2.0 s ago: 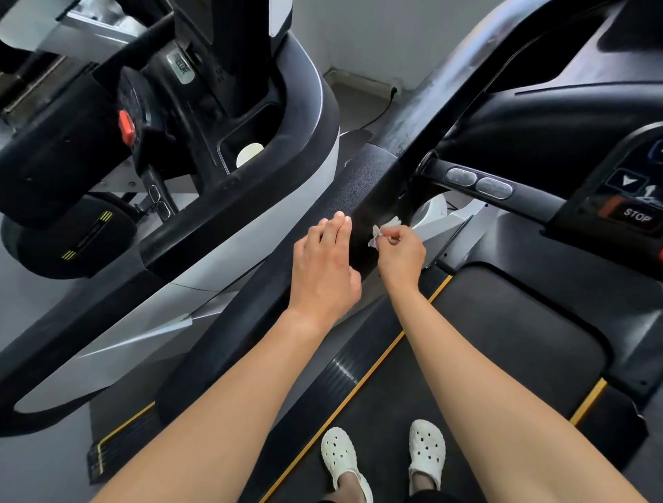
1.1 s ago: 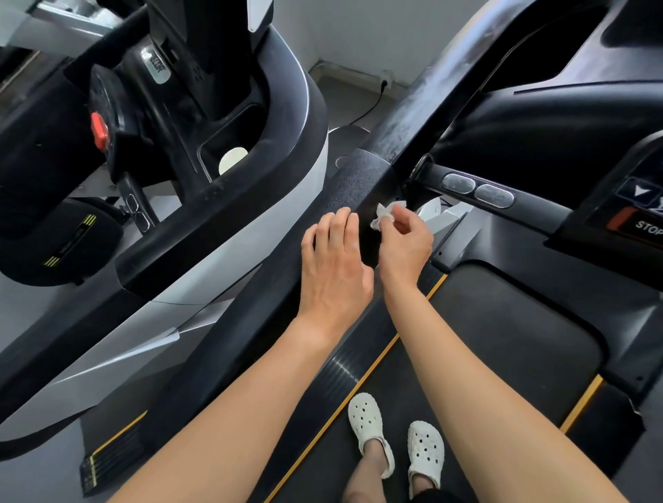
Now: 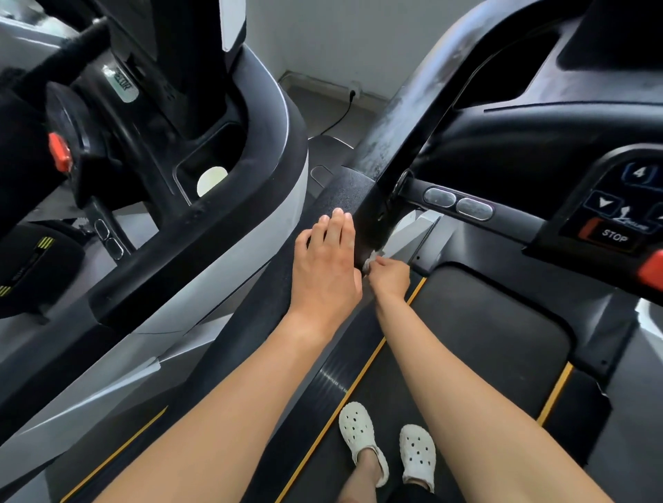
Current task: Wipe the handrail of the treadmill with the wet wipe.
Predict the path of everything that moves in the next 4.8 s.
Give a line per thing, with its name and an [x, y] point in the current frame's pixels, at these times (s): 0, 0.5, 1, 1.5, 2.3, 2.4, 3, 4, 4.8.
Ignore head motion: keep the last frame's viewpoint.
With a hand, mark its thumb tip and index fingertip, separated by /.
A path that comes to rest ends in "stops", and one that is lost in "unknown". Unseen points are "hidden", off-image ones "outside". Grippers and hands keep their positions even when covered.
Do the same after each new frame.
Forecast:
white wet wipe: [370, 262] [374, 251] [380, 233] [383, 208] [436, 150] [437, 136] [462, 148] [448, 155] [424, 184]
left hand: [344, 267]/[340, 217] [338, 269]/[339, 218] [341, 266]/[339, 216] [338, 260]/[341, 219] [390, 176]/[391, 185] [416, 160]/[411, 185] [430, 141]/[432, 150] [388, 175]/[400, 160] [368, 201]/[382, 153]
right hand: [376, 262]/[376, 255] [374, 258]/[372, 252] [382, 238]/[378, 232] [386, 216]/[375, 225] [432, 146]/[439, 121] [439, 153]/[436, 107] [465, 158]/[476, 152] [461, 160]/[445, 151] [428, 201]/[427, 207]

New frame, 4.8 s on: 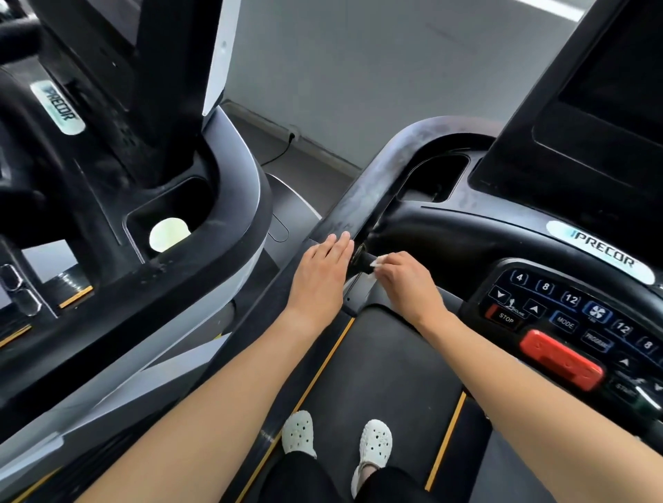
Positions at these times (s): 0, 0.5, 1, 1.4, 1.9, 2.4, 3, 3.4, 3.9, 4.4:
white wet wipe: [377, 261] [369, 261] [360, 255] [366, 244] [363, 249] [360, 255] [362, 252] [362, 259] hidden hidden
right hand: [380, 276]/[379, 281] [375, 278]/[371, 279] [357, 258]/[359, 254] [368, 245]/[370, 242] [366, 246]/[369, 245] [358, 256]/[360, 252] [363, 247]/[365, 243] [361, 255]/[356, 254] [371, 271]/[362, 268] [377, 262]/[367, 262]

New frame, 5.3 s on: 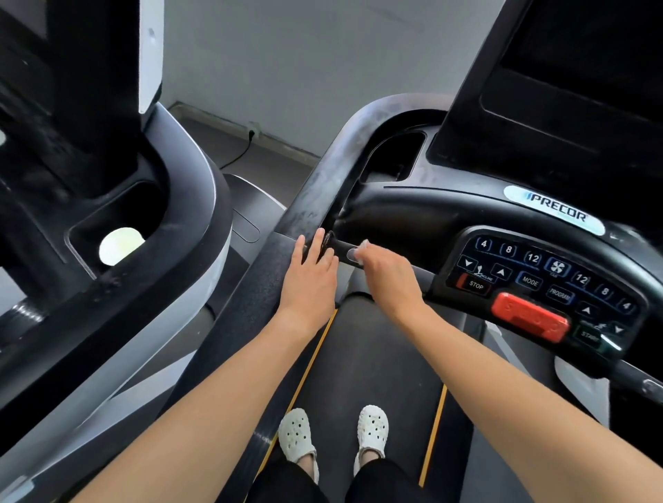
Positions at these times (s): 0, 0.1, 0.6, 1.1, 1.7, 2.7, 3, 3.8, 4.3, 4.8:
white wet wipe: [362, 247] [362, 247] [364, 247] [365, 247] [355, 247] [413, 269] [377, 256] [406, 271] [404, 282] [403, 284]
left hand: [331, 282]/[334, 248] [330, 281]/[335, 246] [334, 282]/[339, 246] [338, 281]/[339, 248] [334, 274]/[338, 243] [356, 281]/[357, 253] [353, 283]/[355, 250] [355, 296]/[358, 259] [361, 292]/[364, 252] [361, 292]/[363, 253]
right hand: [369, 263]/[362, 262] [358, 256]/[345, 248] [353, 247]/[345, 240] [372, 256]/[369, 258] [362, 265]/[352, 260] [423, 293]/[410, 280] [389, 268]/[374, 252] [419, 279]/[414, 276] [418, 295]/[413, 292] [422, 300]/[408, 299]

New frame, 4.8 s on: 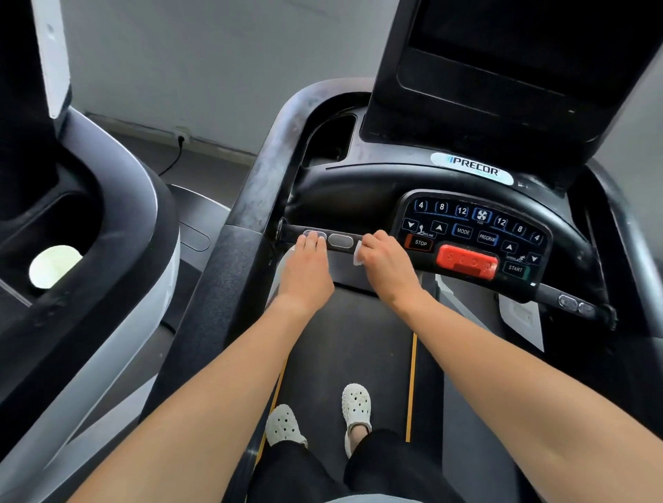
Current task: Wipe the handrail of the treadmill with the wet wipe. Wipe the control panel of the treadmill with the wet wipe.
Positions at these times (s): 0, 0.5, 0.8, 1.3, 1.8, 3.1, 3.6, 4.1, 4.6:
white wet wipe: [358, 254] [365, 257] [355, 245] [357, 238] [360, 231] [402, 228] [413, 218] [407, 212] [404, 214]
left hand: [321, 268]/[318, 232] [321, 268]/[317, 233] [330, 268]/[323, 238] [331, 270]/[336, 241] [333, 263]/[336, 244] [393, 229]/[391, 226] [389, 245]/[394, 230] [381, 243]/[390, 230] [379, 243]/[389, 230]
right hand: [378, 265]/[365, 266] [378, 264]/[371, 267] [371, 254]/[362, 251] [371, 242]/[360, 242] [381, 252]/[367, 242] [415, 235]/[412, 235] [424, 218]/[416, 214] [414, 216]/[411, 210] [411, 217]/[414, 221]

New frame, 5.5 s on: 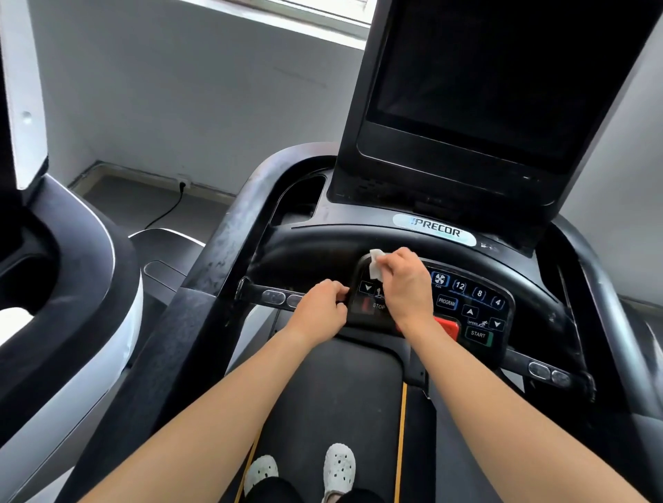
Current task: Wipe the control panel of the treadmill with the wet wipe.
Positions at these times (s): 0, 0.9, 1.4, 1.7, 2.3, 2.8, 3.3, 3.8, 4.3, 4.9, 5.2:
white wet wipe: [376, 263] [357, 287] [354, 306] [351, 309] [355, 295] [355, 291] [358, 281] [353, 279] [372, 269] [386, 274] [382, 285]
left hand: [339, 303]/[347, 289] [342, 305]/[347, 290] [343, 306]/[347, 291] [344, 307]/[346, 288] [340, 307]/[347, 290] [339, 303]/[346, 292] [339, 295]/[346, 288] [345, 284]/[350, 277] [361, 274]/[360, 257] [357, 273]/[357, 259] [355, 273]/[355, 259]
right hand: [380, 263]/[380, 265] [365, 286]/[363, 290] [362, 300]/[360, 304] [357, 308]/[358, 313] [362, 286]/[364, 291] [363, 281]/[366, 290] [364, 282]/[369, 287] [358, 277]/[359, 275] [382, 272]/[377, 264] [405, 281]/[395, 273] [397, 293]/[389, 283]

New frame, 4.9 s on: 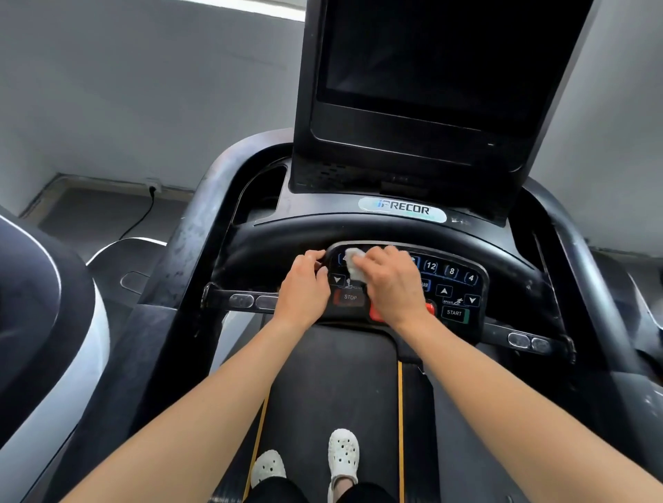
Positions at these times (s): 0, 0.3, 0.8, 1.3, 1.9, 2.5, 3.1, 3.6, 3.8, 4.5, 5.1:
white wet wipe: [354, 263] [351, 275] [345, 287] [337, 301] [358, 299] [364, 268] [392, 257] [378, 255] [366, 252] [349, 254] [364, 253]
left hand: [323, 266]/[322, 250] [322, 266]/[321, 251] [319, 270]/[319, 251] [321, 279]/[318, 251] [322, 282]/[316, 255] [329, 284]/[317, 257] [334, 277]/[320, 256] stops
right hand: [374, 268]/[363, 261] [367, 282]/[358, 272] [360, 295]/[351, 285] [355, 306]/[342, 296] [375, 304]/[364, 297] [377, 274]/[372, 271] [405, 260]/[399, 254] [389, 254]/[385, 247] [376, 253]/[372, 247] [358, 252]/[356, 251] [374, 253]/[372, 251]

